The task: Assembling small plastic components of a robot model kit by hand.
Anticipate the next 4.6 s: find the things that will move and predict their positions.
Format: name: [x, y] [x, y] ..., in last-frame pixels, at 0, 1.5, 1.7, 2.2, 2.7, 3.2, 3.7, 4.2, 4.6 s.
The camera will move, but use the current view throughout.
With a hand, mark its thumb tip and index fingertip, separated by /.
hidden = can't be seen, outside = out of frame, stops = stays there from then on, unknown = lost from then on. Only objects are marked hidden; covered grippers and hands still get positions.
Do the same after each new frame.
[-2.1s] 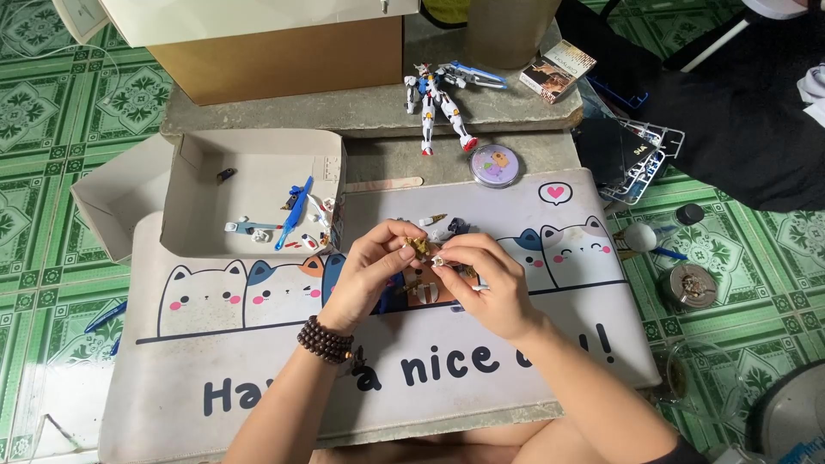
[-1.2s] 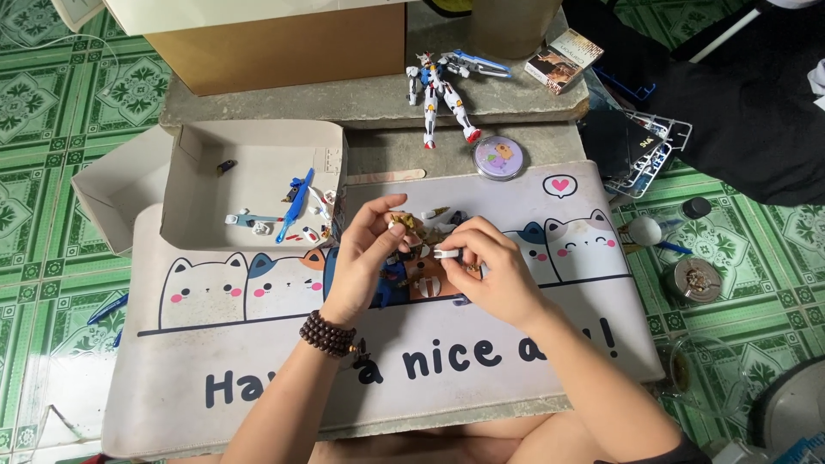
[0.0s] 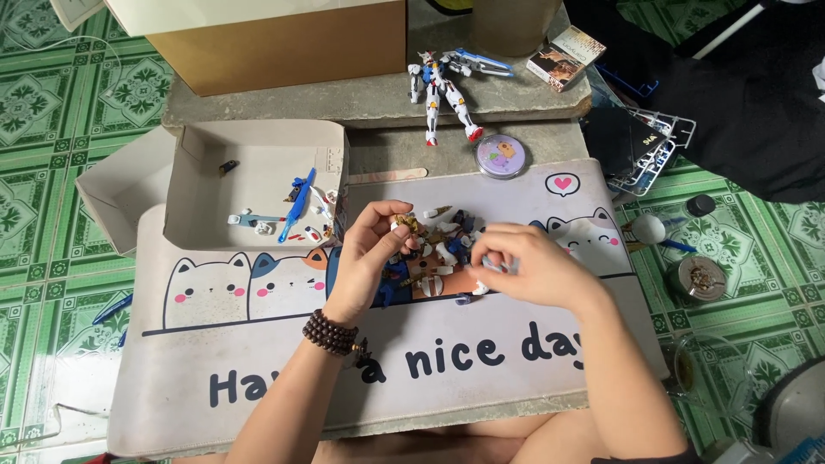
gold model part: [407, 224] [408, 220] [404, 218] [400, 216] [437, 240] [439, 240] [375, 205] [375, 208] [394, 213]
white limb part: hidden [469, 265] [466, 270] [445, 254] hidden hidden hidden hidden hidden
left hand: [405, 225]/[411, 206] [408, 222]/[408, 208] [404, 220]/[405, 205] [392, 218]/[396, 200] [441, 252]/[435, 233] [441, 254]/[436, 236] [368, 211]/[369, 202] [368, 214]/[368, 203] [389, 218]/[389, 204]
right hand: [478, 273]/[476, 269] [456, 267]/[458, 258] [456, 275]/[459, 267] [458, 248]/[452, 246] [449, 251]/[444, 242] [452, 246]/[445, 237] [441, 271]/[440, 259] [441, 262]/[440, 260] [439, 264]/[437, 258]

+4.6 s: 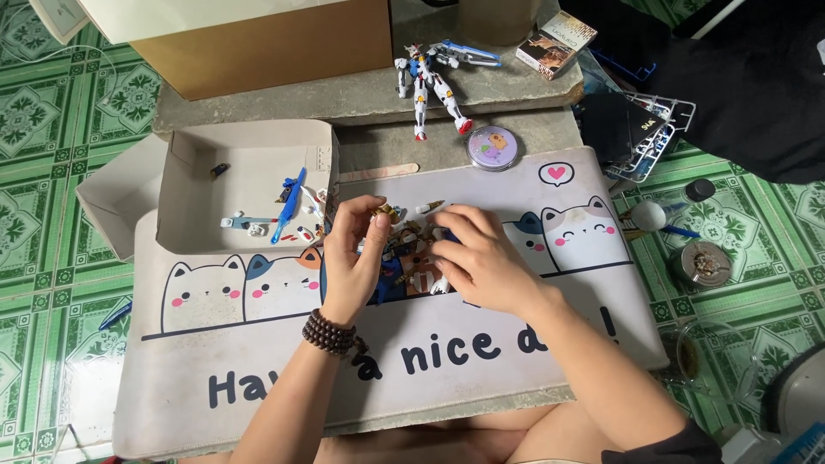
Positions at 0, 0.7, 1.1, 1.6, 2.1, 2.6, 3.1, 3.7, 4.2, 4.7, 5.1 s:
gold model part: [385, 210] hidden hidden hidden hidden hidden [413, 236] [407, 243] hidden hidden hidden
white armor shell piece: hidden hidden [431, 261] [437, 252] [439, 245] [443, 241] [435, 239] [436, 251] [441, 246] stops
left hand: [381, 216]/[381, 201] [387, 235]/[392, 226] [390, 236]/[395, 223] [404, 233]/[394, 226] [423, 235]/[420, 223] [430, 247]/[433, 235] [431, 241]/[434, 231] [423, 249]/[430, 237] [437, 248]/[437, 235] [435, 247]/[439, 235] [430, 243]/[432, 235]
right hand: [435, 259]/[432, 253] [435, 249]/[430, 244] [427, 270]/[423, 252] [431, 259]/[425, 227] [442, 251]/[438, 207] [446, 254]/[440, 208] [440, 253]/[436, 228] [442, 255]/[444, 233] [452, 245]/[448, 218] [450, 245]/[444, 217] [451, 241]/[437, 225]

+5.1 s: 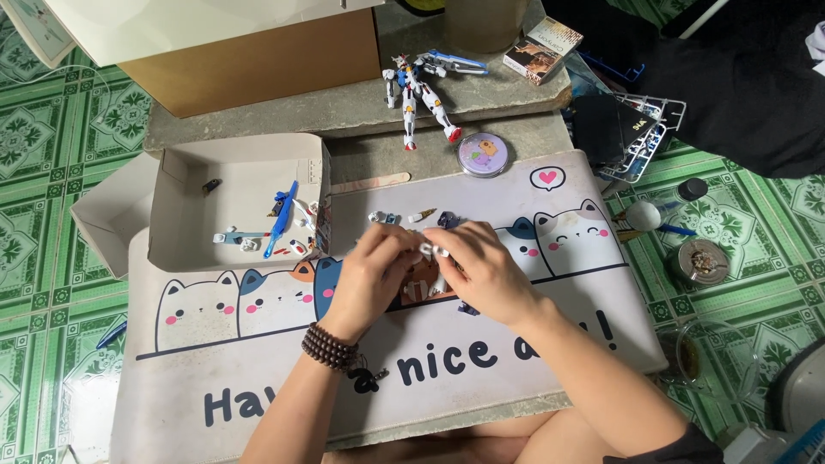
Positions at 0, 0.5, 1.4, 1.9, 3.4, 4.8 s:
white armor shell piece: [433, 250] [466, 207] stops
left hand: [419, 251]/[421, 243] [372, 226]/[366, 221] [367, 227]/[369, 209] [444, 290]/[444, 248] [354, 234]/[394, 225] [339, 216]/[351, 206]
right hand: [440, 248]/[425, 233] [461, 213]/[462, 203] [471, 203]/[463, 204] [469, 230]/[448, 232] [462, 216]/[458, 215] [445, 245]/[444, 248]

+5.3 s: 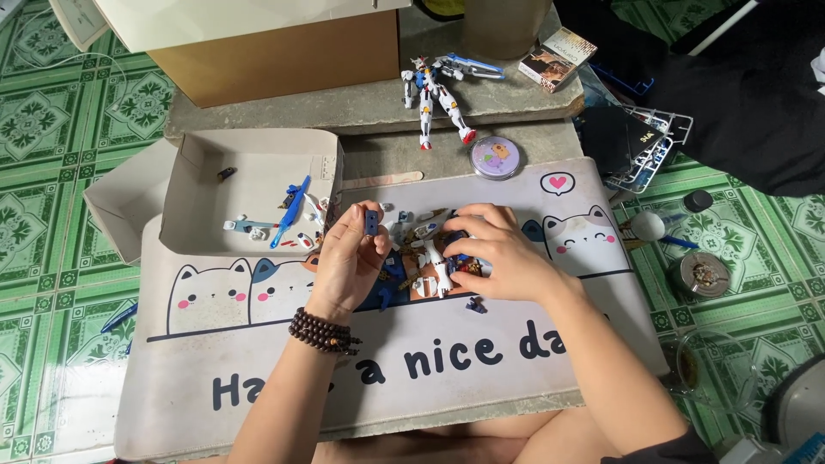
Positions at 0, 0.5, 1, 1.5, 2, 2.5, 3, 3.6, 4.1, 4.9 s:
dark blue and gold joint part: [373, 223] [397, 227] [413, 233] [424, 235] [431, 237] [431, 237] [428, 234] [373, 203] [377, 204] [379, 210]
dark blue limb part: hidden [452, 251] [450, 235] [446, 235] [444, 236] [444, 237] [444, 235] [450, 256] hidden hidden
left hand: [354, 209]/[375, 205] [371, 212]/[384, 215] [406, 235]/[403, 228] [426, 248]/[417, 223] [438, 254]/[420, 215] [440, 254]/[423, 217] [433, 249]/[416, 211] [356, 212]/[366, 190] [358, 213]/[368, 190] [371, 219]/[371, 205]
right hand: [452, 277]/[450, 259] [445, 262]/[443, 244] [451, 249]/[441, 224] [452, 247]/[441, 222] [447, 249]/[441, 220] [445, 251]/[440, 225] [445, 248]/[442, 223] [438, 258]/[433, 245] [416, 255]/[413, 254] [417, 257]/[412, 258]

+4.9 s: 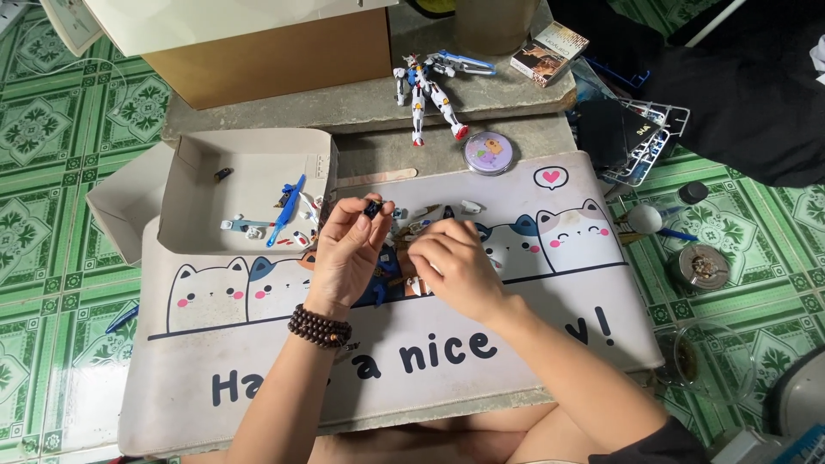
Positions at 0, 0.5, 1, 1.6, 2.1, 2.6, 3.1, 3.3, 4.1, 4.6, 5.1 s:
dark blue and gold joint part: [373, 208] [417, 233] [423, 240] [423, 242] [427, 242] [426, 248] [430, 251] [431, 249] [424, 246] stops
left hand: [364, 216]/[364, 203] [414, 240]/[413, 223] [423, 248]/[424, 229] [424, 249]/[425, 230] [424, 249]/[427, 229] [423, 252]/[430, 237] [420, 256]/[426, 231] [418, 257]/[424, 228] [418, 262]/[417, 218] [416, 258]/[416, 219] [425, 263]/[422, 222]
right hand: [411, 253]/[407, 254] [439, 234]/[436, 231] [433, 241]/[431, 239] [431, 243]/[429, 242] [435, 241]/[430, 243] [435, 246]/[430, 247] [454, 236]/[447, 236] [457, 238]/[452, 238] [435, 258]/[447, 241] [441, 247]/[434, 244] [434, 255]/[435, 252]

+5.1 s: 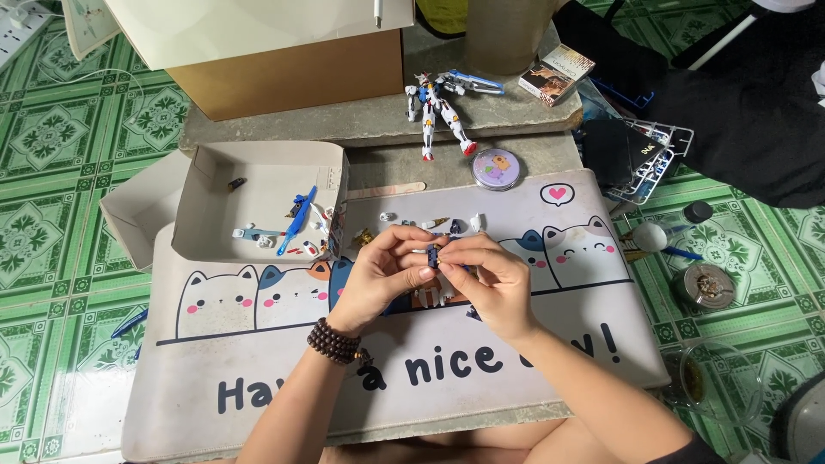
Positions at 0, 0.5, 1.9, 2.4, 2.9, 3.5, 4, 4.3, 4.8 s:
dark blue and gold joint part: [432, 256] [434, 256] [436, 256] [438, 256] [439, 252] [421, 244] [423, 246] [427, 248] [393, 230]
left hand: [433, 273]/[430, 234] [433, 272]/[431, 237] [436, 275]/[433, 236] [435, 274]/[432, 233] [435, 264]/[437, 241] [407, 246]/[414, 215] [413, 249]/[419, 218] [412, 252]/[418, 222] [377, 233]/[389, 206]
right hand: [442, 266]/[443, 263] [440, 272]/[436, 268] [445, 269]/[447, 241] [440, 272]/[444, 241] [437, 266]/[449, 240] [458, 251]/[448, 231] [439, 262]/[426, 242] [444, 263]/[433, 240] [431, 289]/[421, 268]

